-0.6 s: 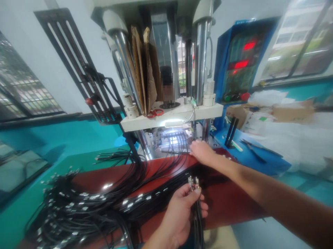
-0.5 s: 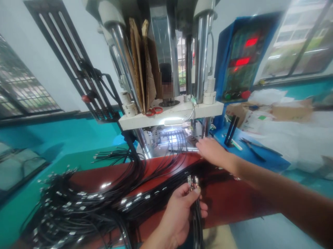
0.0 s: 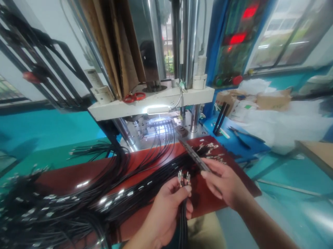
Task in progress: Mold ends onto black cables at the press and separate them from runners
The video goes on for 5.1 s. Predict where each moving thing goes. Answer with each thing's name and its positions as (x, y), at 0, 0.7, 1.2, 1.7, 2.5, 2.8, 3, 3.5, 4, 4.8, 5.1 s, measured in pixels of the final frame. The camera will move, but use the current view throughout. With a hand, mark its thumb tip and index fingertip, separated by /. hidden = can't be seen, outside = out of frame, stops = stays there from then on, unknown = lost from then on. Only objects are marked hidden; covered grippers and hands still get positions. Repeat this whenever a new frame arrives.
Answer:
bunch of black cables with metal tips: (184, 214) (187, 207) (185, 211) (183, 209) (181, 205) (181, 207) (181, 209) (180, 208) (180, 211) (183, 219) (182, 220)
slotted metal jig bar: (195, 156) (193, 162) (189, 162) (195, 162) (191, 162) (189, 163) (188, 165) (194, 163) (194, 166) (191, 170) (189, 170)
left hand: (192, 186)/(190, 187) (203, 182)/(201, 194) (204, 185)/(201, 195) (191, 184)/(189, 180) (198, 180)/(193, 189) (198, 181)/(193, 189) (196, 181)/(193, 189) (181, 180)/(181, 174) (188, 176)/(189, 180) (198, 181)/(197, 191) (196, 182)/(195, 190)
right hand: (203, 169)/(198, 158) (205, 167)/(195, 161) (201, 171)/(193, 165) (206, 167)/(198, 163) (203, 168)/(195, 165) (201, 170)/(194, 167) (198, 172)/(192, 166) (204, 174)/(198, 167) (205, 172)/(198, 167) (202, 174)/(194, 170) (201, 176)/(193, 171)

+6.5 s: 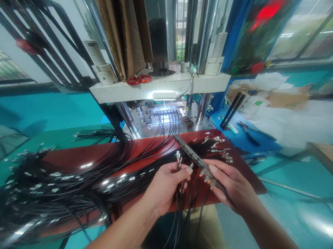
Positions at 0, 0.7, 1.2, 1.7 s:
left hand: (193, 170)/(190, 173) (195, 170)/(192, 177) (190, 170)/(190, 168) (191, 167)/(184, 168)

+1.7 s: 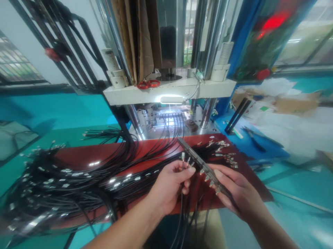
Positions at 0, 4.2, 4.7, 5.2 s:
slotted metal jig bar: (204, 167) hidden hidden (198, 170)
left hand: (195, 169)/(188, 170) (180, 162)/(180, 165) (182, 159)/(182, 167) (184, 160)/(180, 169)

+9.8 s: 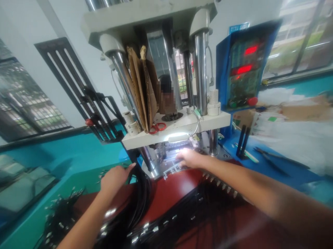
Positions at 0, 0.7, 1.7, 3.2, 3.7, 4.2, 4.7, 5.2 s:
bunch of black cables with metal tips: (208, 211) (208, 211) (215, 220) (176, 176) (176, 180) (177, 179) (183, 168) (184, 171)
slotted metal jig bar: (221, 181) (221, 181) (219, 177) (178, 145) stops
right hand: (179, 166)/(178, 162) (176, 162)/(176, 166) (305, 217)/(294, 204) (187, 136)/(188, 135) stops

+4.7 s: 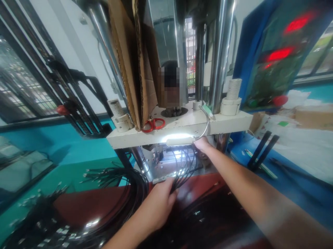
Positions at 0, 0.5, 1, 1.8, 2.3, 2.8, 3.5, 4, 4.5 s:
bunch of black cables with metal tips: (181, 176) (182, 182) (183, 182) (184, 183) (184, 186) (183, 188) (184, 191) (182, 193) (179, 193)
left hand: (179, 190)/(183, 185) (184, 201)/(184, 190) (180, 194)/(182, 190) (178, 183)/(177, 183) (177, 184)/(176, 182) (174, 184)/(174, 182) (174, 186)/(173, 182) (172, 186)/(172, 181) (160, 170)/(166, 162)

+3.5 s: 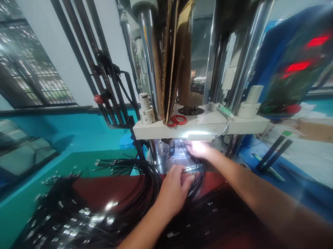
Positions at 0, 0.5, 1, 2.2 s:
bunch of black cables with metal tips: (197, 183) (195, 185) (192, 185) (192, 178)
left hand: (191, 176)/(189, 173) (189, 176)/(188, 173) (175, 162)/(181, 156) (180, 148)/(185, 141)
right hand: (187, 146)/(184, 142) (183, 146)/(183, 143) (196, 149)/(192, 144) (220, 164)/(212, 161)

